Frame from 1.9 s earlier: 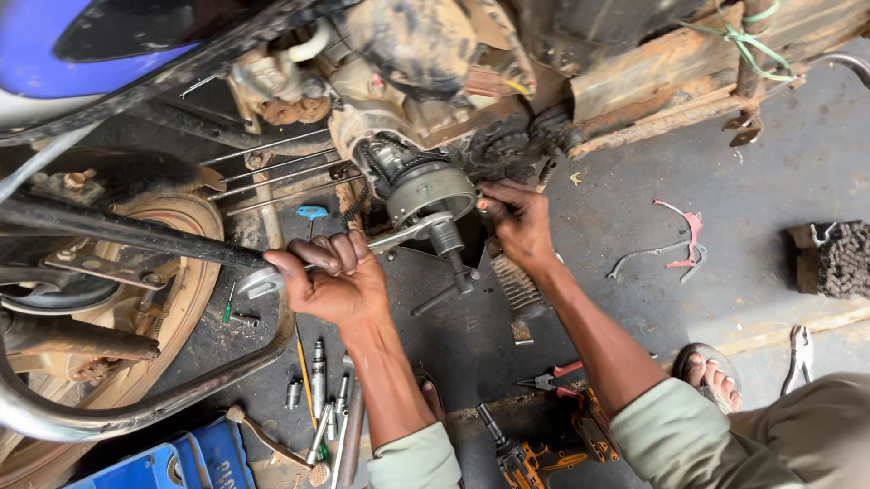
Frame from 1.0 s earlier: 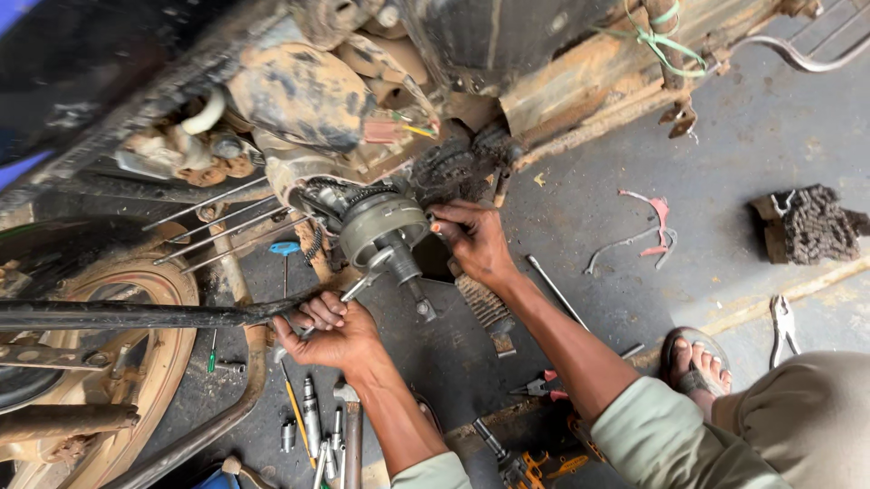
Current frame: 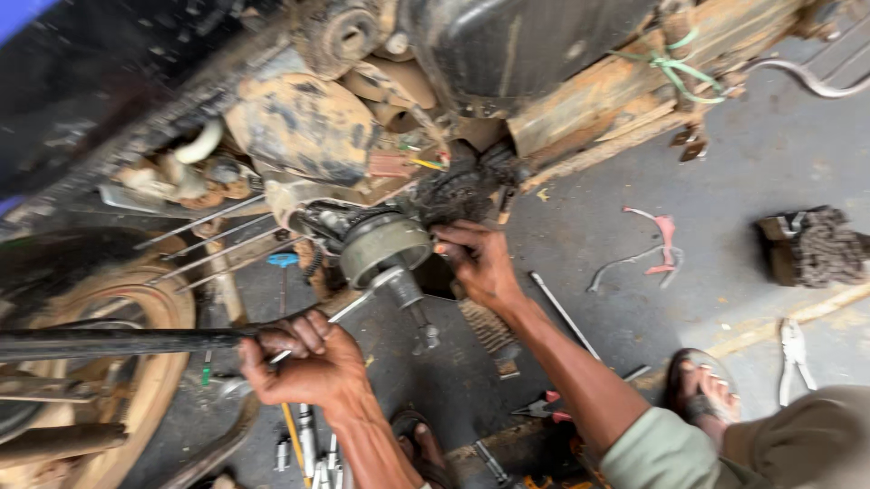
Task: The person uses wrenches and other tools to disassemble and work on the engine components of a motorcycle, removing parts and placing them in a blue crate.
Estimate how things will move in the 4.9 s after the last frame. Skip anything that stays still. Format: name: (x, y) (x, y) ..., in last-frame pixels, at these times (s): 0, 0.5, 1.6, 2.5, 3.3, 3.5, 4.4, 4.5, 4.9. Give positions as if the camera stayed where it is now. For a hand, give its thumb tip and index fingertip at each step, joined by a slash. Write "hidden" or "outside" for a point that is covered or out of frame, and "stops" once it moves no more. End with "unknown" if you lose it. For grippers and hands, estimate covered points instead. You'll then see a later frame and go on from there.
large silver open-end wrench: (313, 331) (314, 330) (306, 338) (296, 315) (510, 186) (518, 192) hidden hidden hidden
black flywheel puller with T-handle: (413, 303) (413, 303) (415, 304) (403, 300) (429, 314) (436, 318) (417, 337) (417, 336) (402, 312)
left hand: (238, 347)/(284, 356) (229, 343)/(270, 361) (186, 439)/(226, 404) (241, 338)/(239, 351) (565, 168)/(548, 176) (574, 180)/(557, 172) (603, 189)/(612, 142) (610, 188)/(624, 135) (617, 191)/(637, 123)
right hand: (444, 245)/(435, 228) (442, 247)/(431, 231) (436, 246)/(431, 230) (435, 248)/(426, 231) (451, 249)/(446, 242) (450, 246)/(444, 237) (425, 259)/(431, 234) (425, 265)/(432, 237) (424, 275)/(430, 247)

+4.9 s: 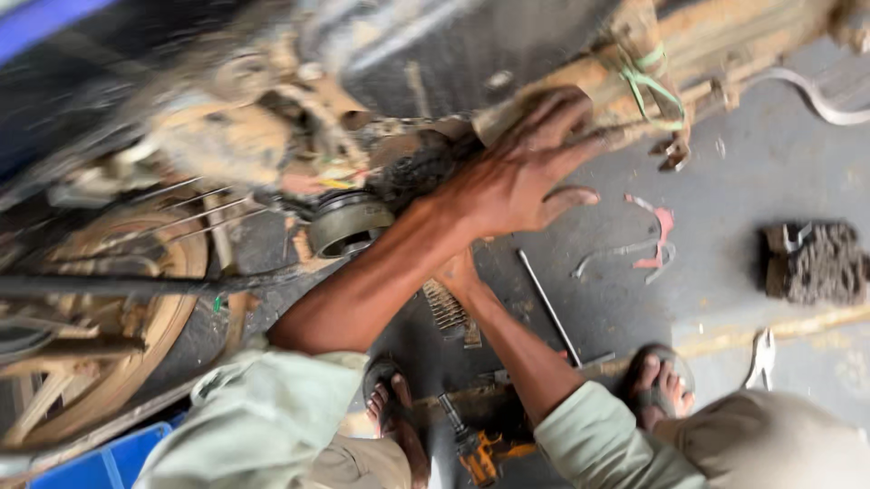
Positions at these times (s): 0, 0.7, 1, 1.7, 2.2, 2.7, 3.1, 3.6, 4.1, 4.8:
large silver open-end wrench: hidden (442, 210) (436, 215) (207, 324) (224, 298) (433, 223) (446, 209) (463, 227) hidden hidden
black flywheel puller with T-handle: (373, 286) (366, 247) (372, 240) (382, 255) (376, 273) (369, 251) (368, 250) (365, 247) (384, 308) (381, 286)
left hand: (595, 200)/(626, 128) (562, 175)/(552, 139) (535, 193)/(501, 187) (102, 335)/(140, 350) (120, 287)/(178, 305) (518, 186)/(512, 191) (524, 173)/(507, 187) (581, 224)/(583, 193) (591, 261)/(668, 208) (606, 265)/(678, 215)
right hand: (415, 245)/(425, 217) (414, 228)/(422, 205) (414, 206)/(419, 186) (406, 214)/(404, 197) (411, 218)/(408, 200) (417, 216)/(414, 198) (420, 216)/(418, 197) (425, 217)/(423, 197) (421, 228)/(418, 209) (420, 225)/(415, 201)

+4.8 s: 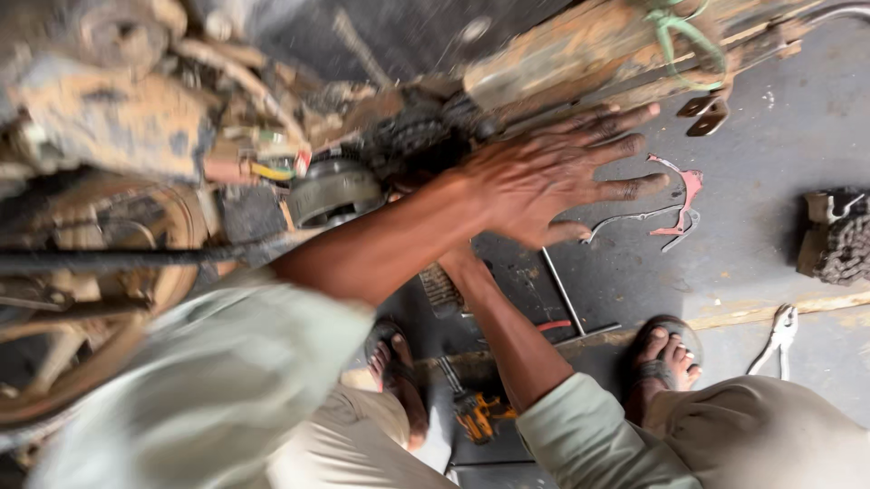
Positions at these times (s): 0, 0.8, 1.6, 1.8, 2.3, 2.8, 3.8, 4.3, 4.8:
large silver open-end wrench: hidden (429, 217) (260, 287) (270, 283) (311, 259) (317, 262) (296, 268) (290, 272) (300, 262)
black flywheel puller with T-handle: (367, 266) (366, 246) (357, 262) (357, 262) (357, 262) (357, 262) (357, 262) (357, 262) (364, 250)
left hand: (577, 242)/(647, 189) (510, 199)/(515, 165) (177, 300)/(185, 306) (204, 294)/(210, 298) (255, 272)/(256, 278) (269, 275)/(268, 280) (216, 283)/(237, 299) (223, 281)/(235, 298) (243, 266)/(253, 272)

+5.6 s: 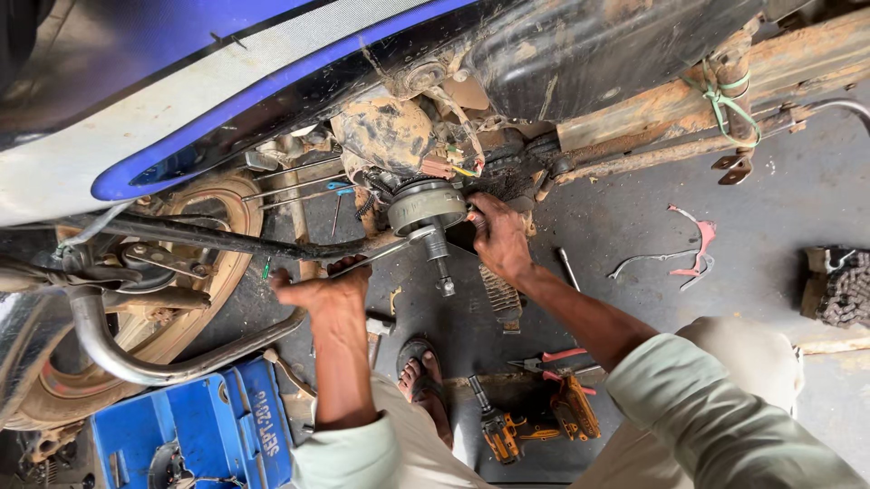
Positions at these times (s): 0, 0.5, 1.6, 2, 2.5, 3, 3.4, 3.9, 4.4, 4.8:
black flywheel puller with T-handle: (438, 255) (438, 255) (438, 255) (438, 255) (421, 267) (403, 279) (408, 269) (391, 284) stops
left hand: (297, 262)/(311, 249) (287, 254)/(301, 242) (301, 241)/(314, 232) (327, 233)/(332, 222) (376, 257)/(367, 246) (499, 266)/(466, 244) (492, 218)/(470, 201) (493, 210)/(479, 194) (494, 205)/(485, 192) (490, 212)/(480, 203)
right hand: (485, 221)/(471, 200) (482, 219)/(471, 200) (487, 230)/(478, 196) (328, 276)/(316, 254) (310, 286)/(328, 280) (305, 285)/(338, 284) (318, 295)/(352, 287) (321, 307)/(353, 292) (340, 293)/(362, 281) (332, 299)/(355, 290)

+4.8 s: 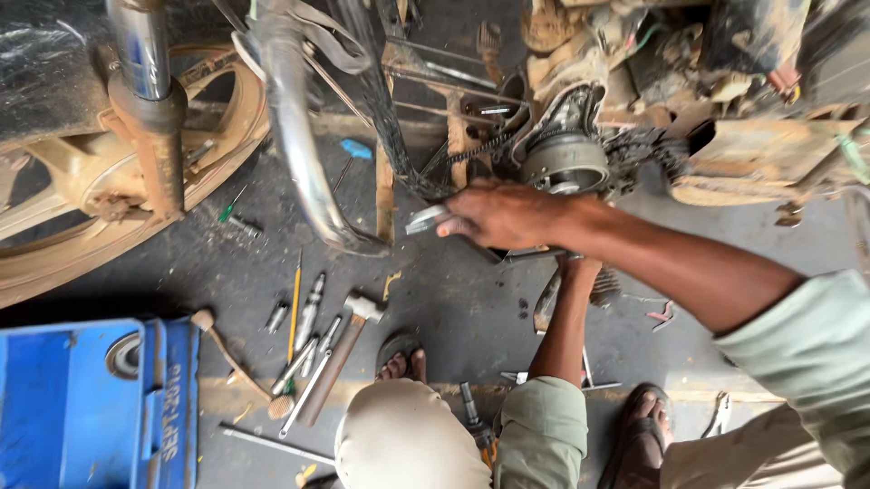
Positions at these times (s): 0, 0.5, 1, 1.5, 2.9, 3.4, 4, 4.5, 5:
large silver open-end wrench: (483, 206) (472, 228) (419, 301) (467, 348) stops
black flywheel puller with T-handle: (584, 218) (584, 218) (584, 218) (584, 218) (610, 171) (589, 170) (662, 203) (594, 211) (632, 208)
left hand: (611, 191)/(593, 181) (528, 268)/(521, 265) (415, 322)/(399, 314) (433, 274)/(425, 268) unknown
right hand: (443, 232)/(457, 232) (456, 281)/(445, 283) (439, 312)/(441, 309) (451, 300)/(456, 286) (599, 216)/(623, 205) (596, 204)/(589, 201) (641, 235)/(641, 231) (650, 247)/(662, 239) (600, 260)/(639, 226)

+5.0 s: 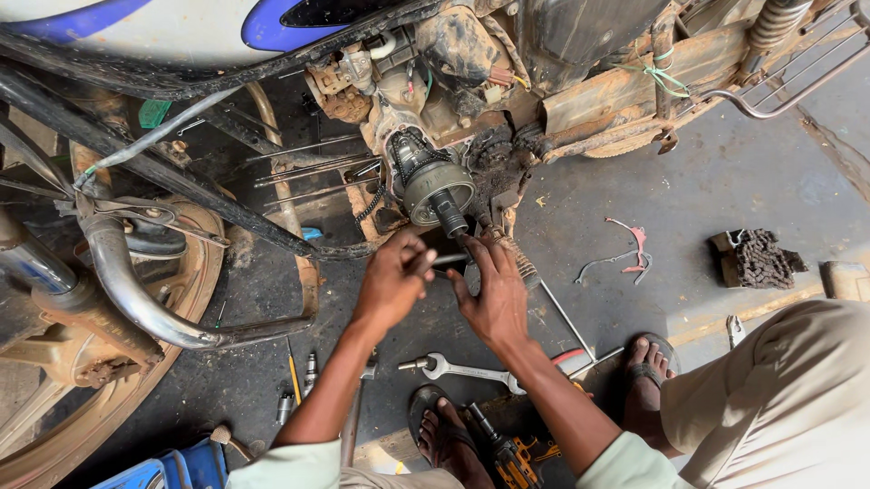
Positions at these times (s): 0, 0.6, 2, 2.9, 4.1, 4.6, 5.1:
left hand: (432, 260)/(428, 261) (448, 265)/(451, 260) (434, 244)/(436, 255) (450, 265)/(452, 275) (391, 240)/(397, 255) stops
right hand: (462, 272)/(473, 237) (509, 238)/(528, 217) (456, 283)/(454, 276) (485, 271)/(495, 227) (472, 291)/(485, 237) (450, 314)/(442, 296) (464, 304)/(472, 256)

